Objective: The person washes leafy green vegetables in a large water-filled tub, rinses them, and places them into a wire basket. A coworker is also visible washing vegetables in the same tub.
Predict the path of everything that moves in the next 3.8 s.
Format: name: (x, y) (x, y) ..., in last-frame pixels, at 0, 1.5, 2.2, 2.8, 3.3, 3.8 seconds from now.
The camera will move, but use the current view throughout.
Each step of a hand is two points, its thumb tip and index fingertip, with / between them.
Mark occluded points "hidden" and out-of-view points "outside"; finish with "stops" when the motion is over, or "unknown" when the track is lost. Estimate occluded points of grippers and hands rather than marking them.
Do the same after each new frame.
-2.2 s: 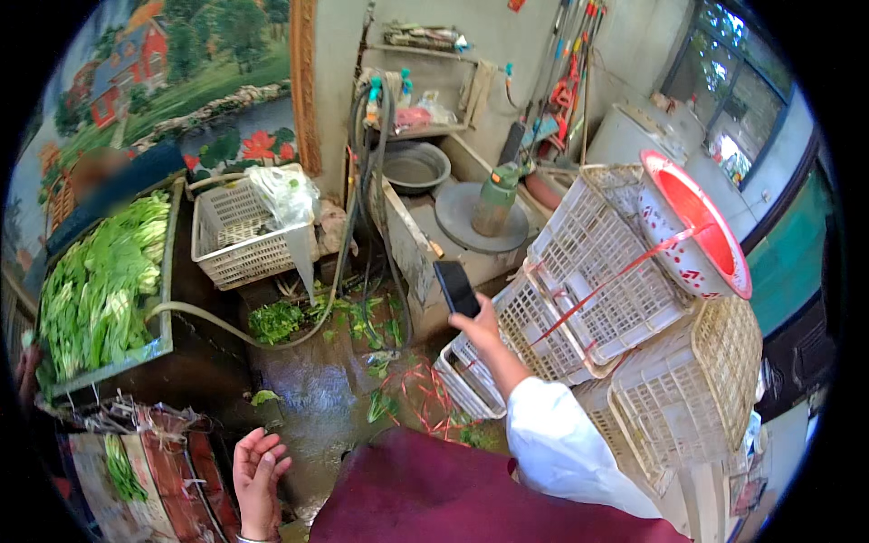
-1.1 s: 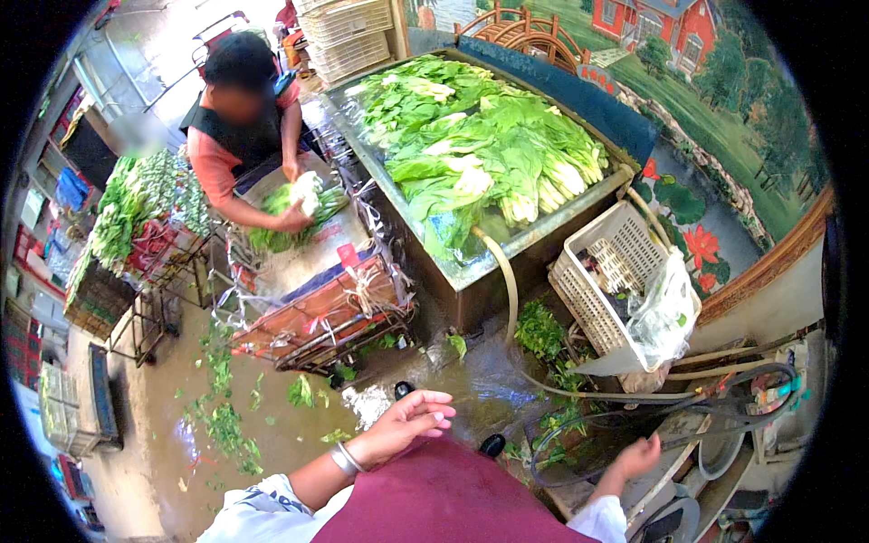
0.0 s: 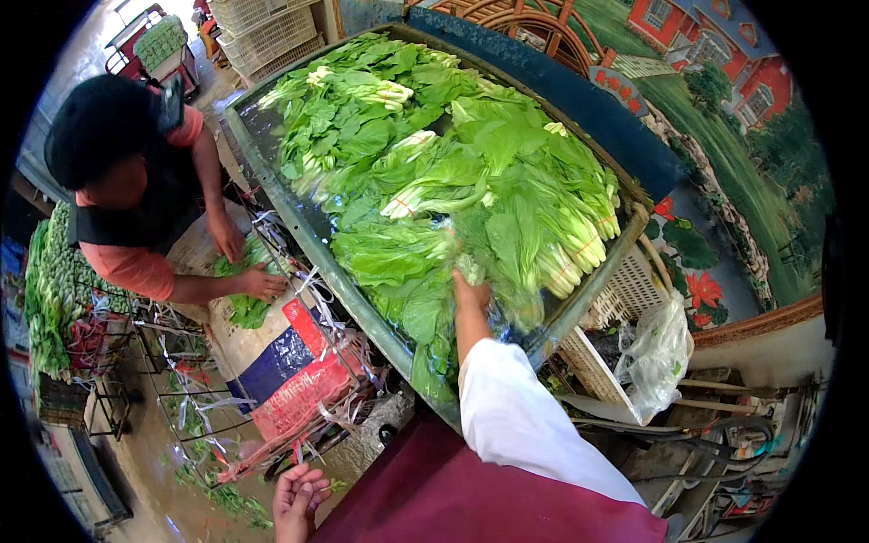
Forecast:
bunch of leafy greens: (441, 305) (292, 384) (326, 392) (324, 382) stops
bunch of leafy greens: (387, 244) (387, 244) (387, 244) (435, 292) (425, 272) (193, 312)
left hand: (306, 484)/(303, 468) (301, 398)/(306, 357) (361, 402)/(357, 366) (290, 397)/(289, 376) (326, 341)/(312, 302) (214, 354)/(208, 295)
right hand: (446, 270)/(480, 276) (325, 434)/(325, 418) (419, 332)/(422, 315) (463, 263)/(480, 286) (431, 271)/(452, 253) (202, 340)/(209, 253)

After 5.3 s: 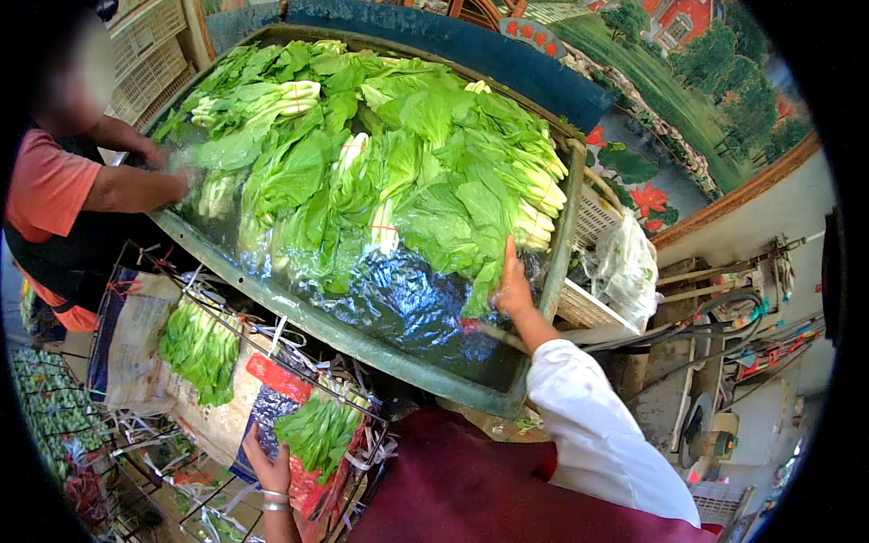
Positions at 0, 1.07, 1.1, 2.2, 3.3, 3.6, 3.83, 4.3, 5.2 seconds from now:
bunch of leafy greens: (482, 255) (227, 448) (239, 436) (301, 400) (285, 393) stops
bunch of leafy greens: (394, 197) (394, 197) (394, 197) (413, 199) (236, 478) (263, 392) (266, 373) (263, 385) (252, 379)
bunch of leafy greens: (342, 197) (342, 197) (342, 197) (342, 197) (342, 197) (342, 197) (342, 197) (342, 197) (356, 275)
left hand: (283, 446)/(255, 423) (241, 475)/(200, 431) (254, 459)/(218, 417) (337, 447)/(321, 424) (258, 468)/(215, 432) (272, 411)/(248, 374) (279, 382)/(260, 353) (288, 390)/(267, 359) (302, 503)/(286, 494)
right hand: (488, 292)/(511, 238) (356, 474)/(333, 460) (358, 475)/(338, 461) (396, 228)/(414, 225) (343, 497)/(293, 466) (358, 444)/(350, 434) (363, 448)/(354, 435) (351, 418)/(338, 407) (366, 216)/(362, 218)

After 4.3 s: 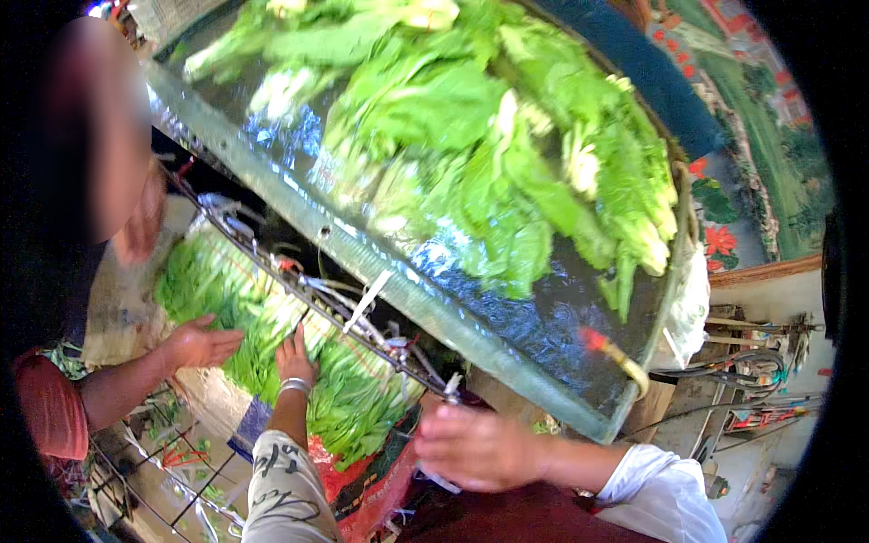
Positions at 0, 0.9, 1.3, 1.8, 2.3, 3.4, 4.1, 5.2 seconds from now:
bunch of leafy greens: (505, 197) (455, 250) (560, 174) (324, 466) (322, 447) (312, 469) stops
bunch of leafy greens: (421, 204) (421, 204) hidden hidden hidden (453, 190) (426, 187) (289, 451)
left hand: (318, 363)/(301, 324) (345, 527)/(324, 515) outside outside outside outside outside outside
right hand: (458, 449)/(446, 437) (493, 182)/(473, 183) (598, 219)/(562, 124) (327, 494)/(285, 458) (333, 478)/(297, 463) (429, 209)/(398, 195) (441, 273)/(402, 83) (303, 473)/(276, 447)

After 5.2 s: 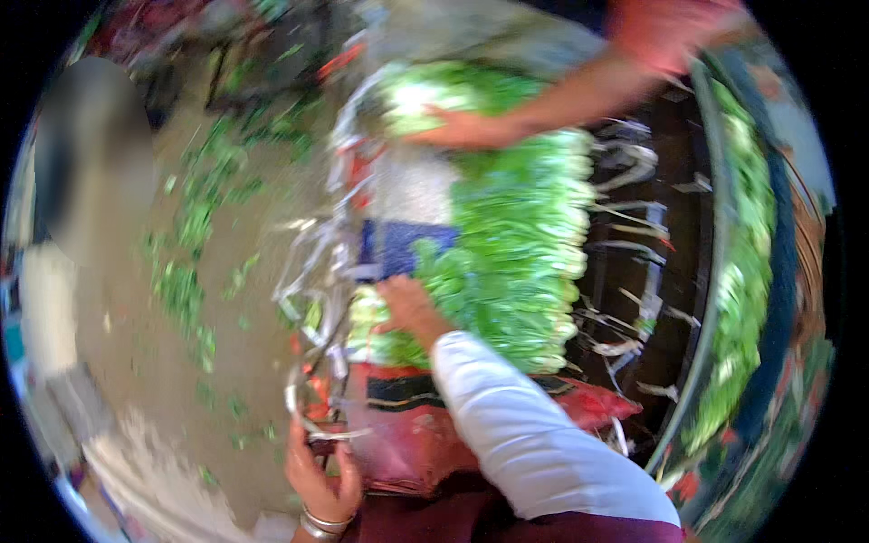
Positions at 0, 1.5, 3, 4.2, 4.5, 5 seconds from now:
bunch of leafy greens: hidden (760, 306) (420, 264) (411, 266) stops
bunch of leafy greens: hidden hidden hidden (729, 263) (704, 273) (742, 362)
left hand: (336, 444)/(293, 410) (277, 396)/(237, 368) (343, 468)/(297, 438) (315, 433)/(274, 393) (631, 426)/(692, 396) (715, 382)/(756, 355)
right hand: (377, 335)/(378, 289) (760, 330)/(786, 291) (389, 300)/(383, 255) (701, 260)/(717, 274) (688, 288)/(693, 294) (760, 362)/(722, 373)

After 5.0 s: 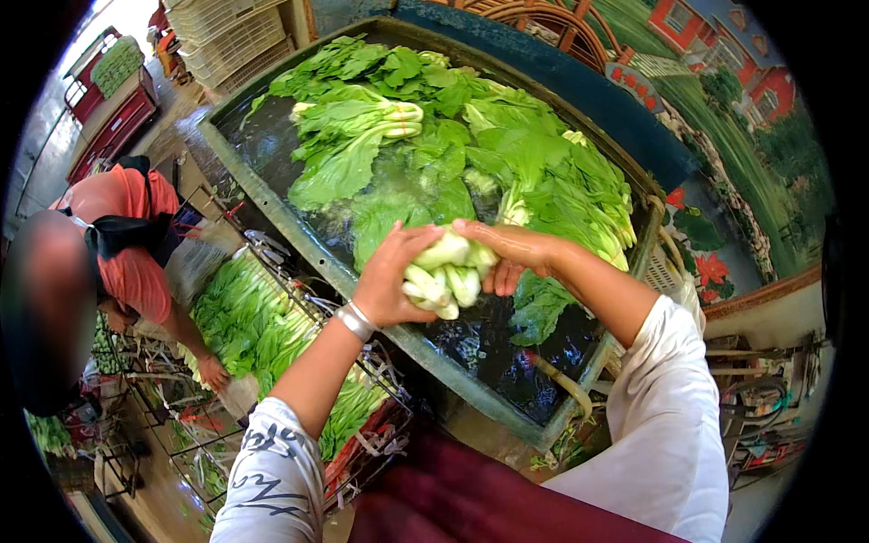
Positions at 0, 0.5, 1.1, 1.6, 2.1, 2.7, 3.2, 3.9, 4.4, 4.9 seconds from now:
bunch of leafy greens: (432, 258) (345, 329) (278, 426) (316, 433) (320, 441) stops
bunch of leafy greens: (437, 163) (437, 163) (415, 205) (383, 231) (247, 392) (268, 410) stops
bunch of leafy greens: hidden hidden hidden hidden hidden hidden (310, 196) (380, 191) (260, 247) (256, 369)
left hand: (436, 307)/(437, 228) (243, 382)/(252, 321) (232, 460)/(236, 438) (294, 438)/(300, 456) (270, 431)/(256, 427) (283, 435)/(269, 433) (286, 448)/(268, 437) (272, 437)/(261, 420) (323, 302)/(224, 223) (236, 394)/(237, 387)
right hand: (455, 222)/(467, 271) (482, 232)/(471, 217) (436, 225)/(420, 200) (398, 210)/(389, 156) (252, 411)/(247, 384) (266, 431)/(254, 412) (239, 326)/(230, 317) (378, 227)/(358, 207) (272, 296)/(272, 196) (263, 387)/(246, 349)

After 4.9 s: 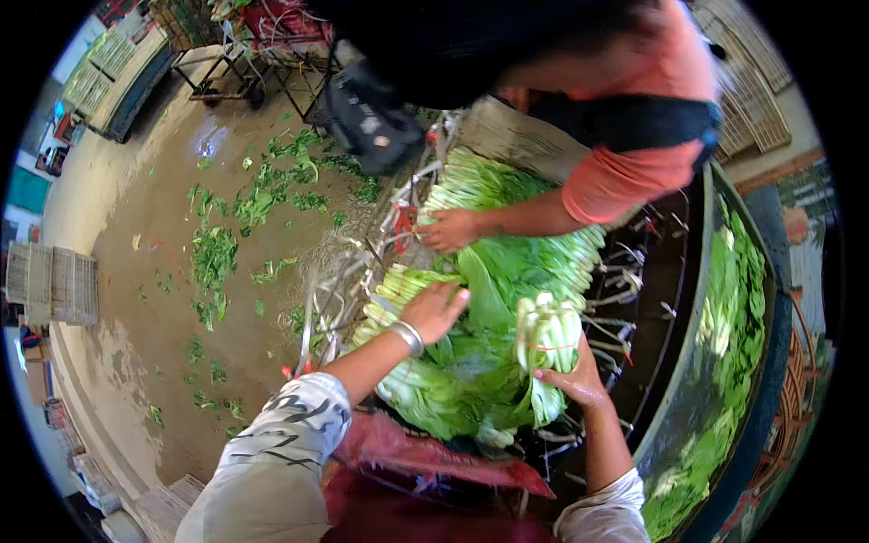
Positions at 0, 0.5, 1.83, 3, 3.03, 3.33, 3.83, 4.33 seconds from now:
bunch of leafy greens: (546, 350) (456, 266) (454, 279) hidden hidden hidden hidden hidden
bunch of leafy greens: hidden hidden (676, 477) (446, 322) (442, 322) (456, 302) (420, 341) (415, 326)
bunch of leafy greens: hidden hidden (694, 442) (679, 474) (685, 477) (571, 354) (466, 377) (546, 425)
left hand: (476, 304)/(465, 282) (438, 309)/(433, 289) (358, 383)/(399, 339) (399, 334)/(422, 348) (400, 326)/(427, 340) (443, 353)/(430, 331) (427, 402)/(389, 358) (384, 370)/(371, 337)
right hand: (535, 373)/(555, 321) (426, 272)/(428, 235) (653, 467)/(635, 495) (677, 493)/(656, 470) (681, 496)/(660, 469) (532, 422)/(545, 392) (417, 416)/(442, 411) (596, 462)/(605, 454)

